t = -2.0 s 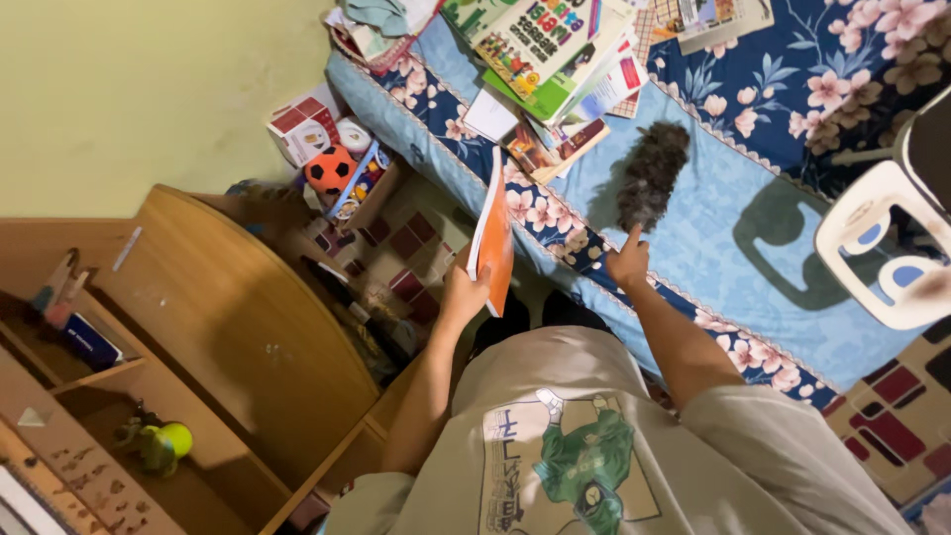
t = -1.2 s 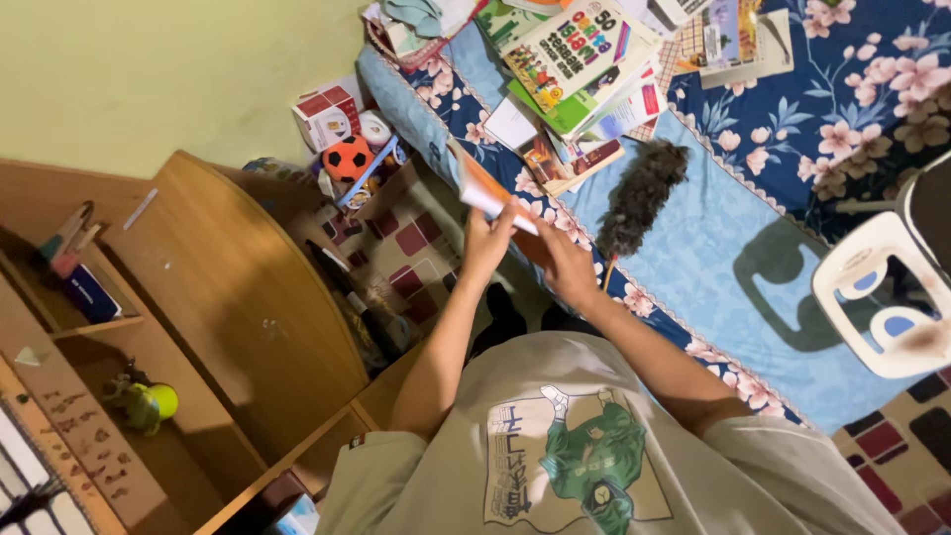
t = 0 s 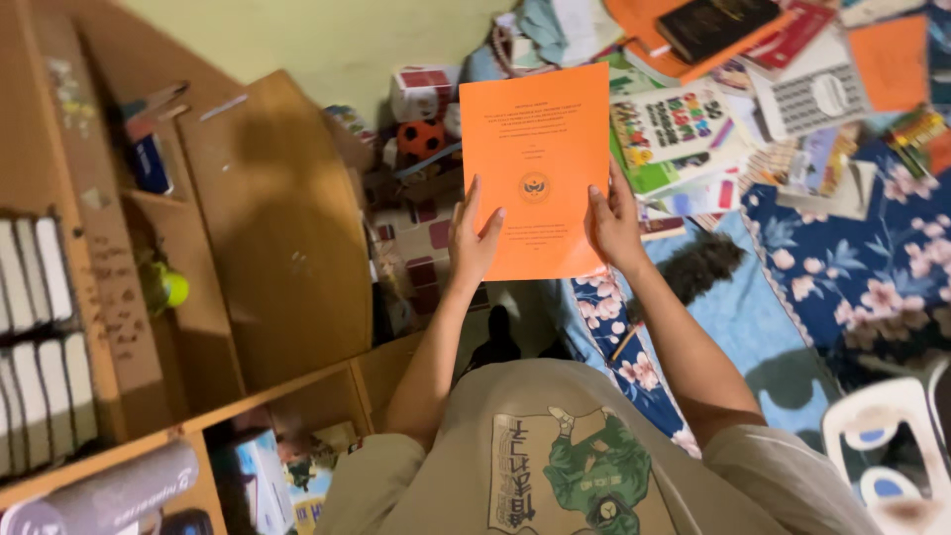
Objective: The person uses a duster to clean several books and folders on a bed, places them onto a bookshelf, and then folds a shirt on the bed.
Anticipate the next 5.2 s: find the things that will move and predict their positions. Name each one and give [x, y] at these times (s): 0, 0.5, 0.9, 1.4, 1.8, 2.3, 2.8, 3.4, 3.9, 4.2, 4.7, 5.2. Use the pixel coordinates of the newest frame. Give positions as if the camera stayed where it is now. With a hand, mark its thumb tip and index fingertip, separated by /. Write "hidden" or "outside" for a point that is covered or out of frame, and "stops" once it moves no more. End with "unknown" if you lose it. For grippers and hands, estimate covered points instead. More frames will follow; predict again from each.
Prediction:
orange softcover book: [535, 174] [391, 144] [292, 127] [205, 104] [121, 68] [79, 91] [67, 107] [20, 99] [24, 102] [14, 89] outside outside
left hand: [502, 211]/[477, 176] [371, 191]/[336, 166] [273, 174]/[235, 150] [200, 151]/[145, 138] [131, 113]/[72, 112] [107, 127]/[58, 147] [100, 133]/[52, 165] [77, 97]/[43, 107] [62, 117]/[34, 116] [57, 114]/[29, 123] [49, 127]/[1, 138] [13, 135]/outside
right hand: [590, 188]/[600, 151] [452, 145]/[449, 111] [352, 118]/[343, 79] [265, 84]/[249, 47] [165, 27]/[140, 2] [99, 35]/[66, 23] [62, 46]/[43, 44] [44, 55]/[34, 60] [55, 60]/[25, 43] [48, 49]/[22, 39] [37, 61]/[13, 26] [43, 93]/[12, 36]

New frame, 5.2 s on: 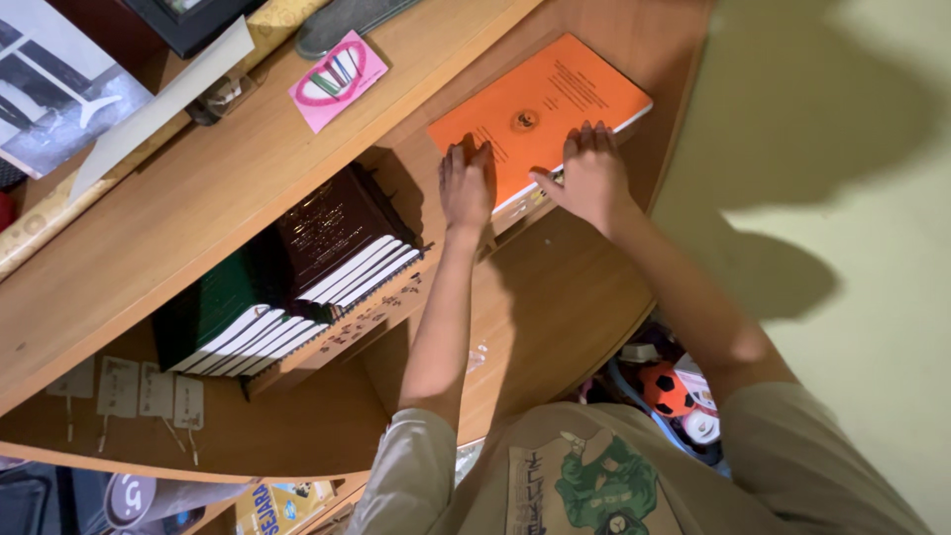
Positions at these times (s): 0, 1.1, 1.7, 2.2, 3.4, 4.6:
left hand: [488, 161]/[486, 144] [472, 162]/[476, 139] [544, 199]/[527, 173] [622, 327]/[628, 312] [634, 511]/[646, 509] outside
right hand: [535, 176]/[578, 132] [526, 165]/[569, 117] [615, 172]/[622, 145] [743, 348]/[753, 324] outside outside

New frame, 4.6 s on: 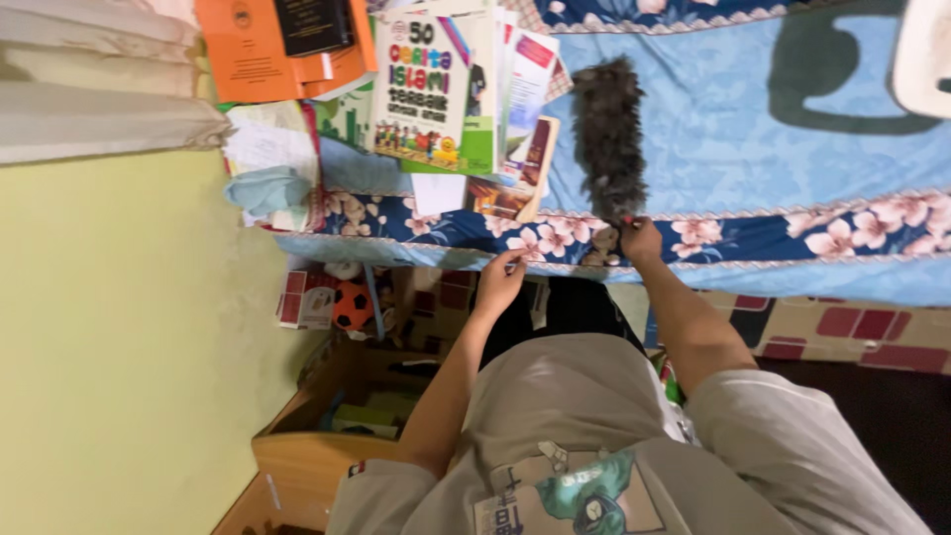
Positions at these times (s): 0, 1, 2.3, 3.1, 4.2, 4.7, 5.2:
dark feather duster: [611, 143] [378, 107] [334, 70] [404, 143] [597, 182] [564, 192] [605, 166]
orange softcover book: [241, 42] [241, 42] [227, 15] [333, 149] [489, 192] [451, 229] [468, 238]
left hand: [525, 261]/[525, 251] [327, 100]/[347, 104] [224, 70]/[233, 75] [345, 208]/[344, 223] [435, 254]/[419, 269] [341, 250]/[334, 240] [388, 258]/[368, 251]
right hand: [619, 212]/[634, 214] [436, 211]/[444, 217] [420, 178]/[428, 160] [500, 242]/[489, 209] [628, 278]/[628, 248] [633, 284]/[627, 258] [647, 261]/[647, 232]

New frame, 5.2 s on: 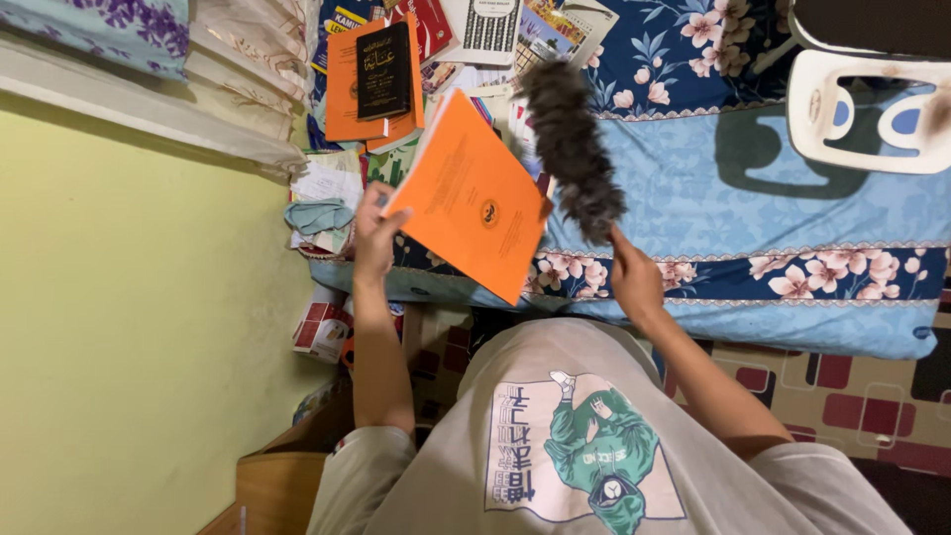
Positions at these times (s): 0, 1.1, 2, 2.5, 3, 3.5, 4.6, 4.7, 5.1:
dark feather duster: [572, 152] [579, 159] [557, 125] [490, 145] [484, 199] [529, 166] [644, 106] [626, 97] [620, 48]
orange softcover book: [473, 198] [492, 202] [519, 245] [522, 260] [497, 207] [487, 213] [514, 222] [521, 228] [523, 216]
left hand: [412, 206]/[398, 201] [455, 230]/[453, 213] [472, 243]/[479, 224] [493, 233]/[498, 235] [493, 250]/[482, 220] [476, 265]/[473, 241] [473, 287]/[477, 262] [471, 292]/[477, 269] [463, 274]/[461, 247]
right hand: [615, 253]/[612, 226] [625, 263]/[616, 232] [562, 262]/[557, 243] [550, 275]/[545, 260] [568, 287]/[560, 254] [591, 272]/[579, 242] [609, 200]/[615, 176] [605, 199]/[609, 183] [607, 211]/[604, 201]

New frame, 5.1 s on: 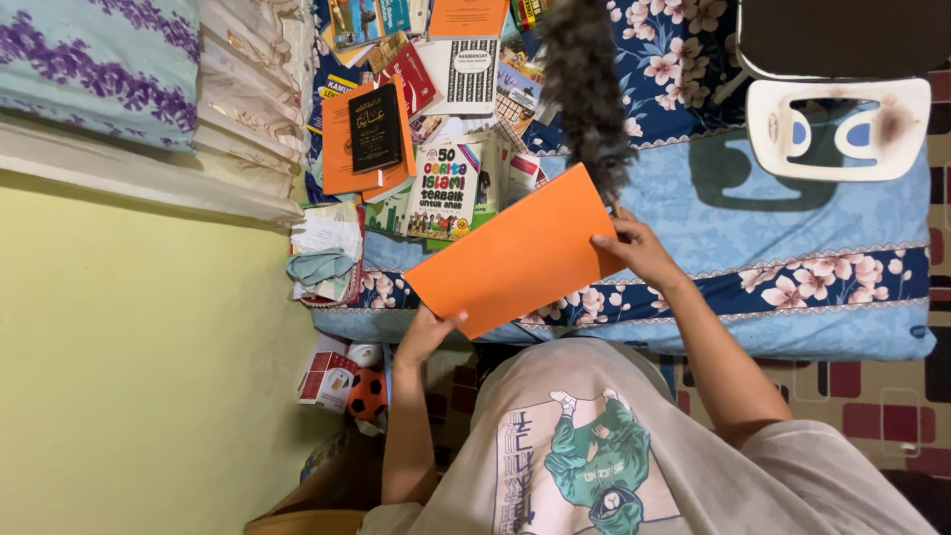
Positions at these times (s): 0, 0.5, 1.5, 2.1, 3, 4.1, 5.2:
dark feather duster: [588, 92] [447, 204] [529, 207] [621, 214] [597, 217] [597, 217] hidden
orange softcover book: [516, 250] [531, 263] [485, 265] [506, 260] [496, 299] [263, 440] outside
left hand: [463, 311]/[459, 285] [522, 294]/[506, 258] [478, 280]/[476, 269] [490, 286]/[488, 273] [480, 350]/[484, 331] [298, 512]/[254, 513] outside
right hand: [595, 238]/[592, 229] [564, 267]/[563, 257] [610, 305]/[590, 286] [634, 288]/[624, 266] [543, 287]/[533, 275] [310, 410]/[286, 376] outside

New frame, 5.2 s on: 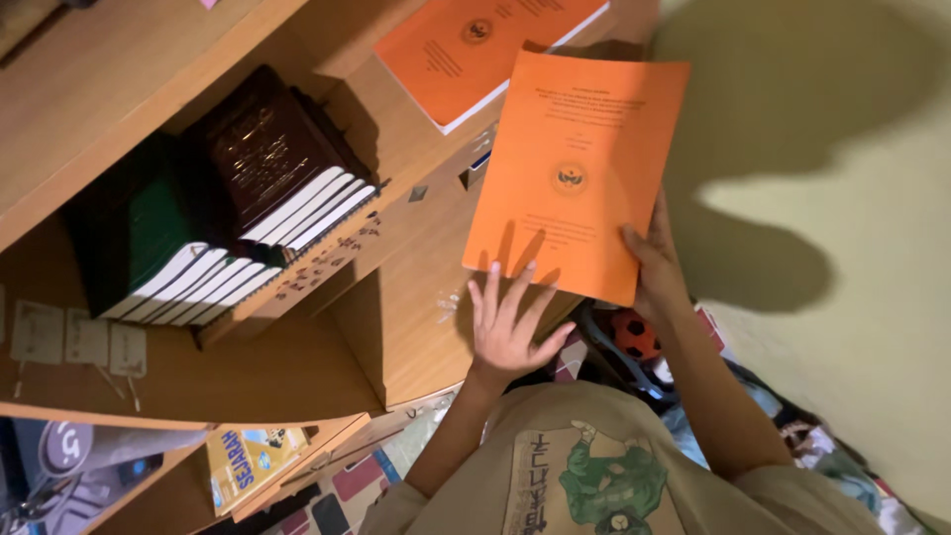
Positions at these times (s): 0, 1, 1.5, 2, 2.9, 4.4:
orange softcover book: [576, 175] [528, 87] [514, 47] [500, 31] [487, 23] [495, 31]
left hand: [570, 323]/[549, 283] [487, 220]/[501, 187] [464, 179]/[478, 138] [464, 163]/[472, 125] [461, 129]/[457, 120] [589, 315]/[593, 309]
right hand: [622, 230]/[649, 179] [526, 173]/[583, 137] [566, 97]/[560, 68] [571, 88]/[547, 54] [557, 84]/[528, 46] [671, 342]/[719, 321]

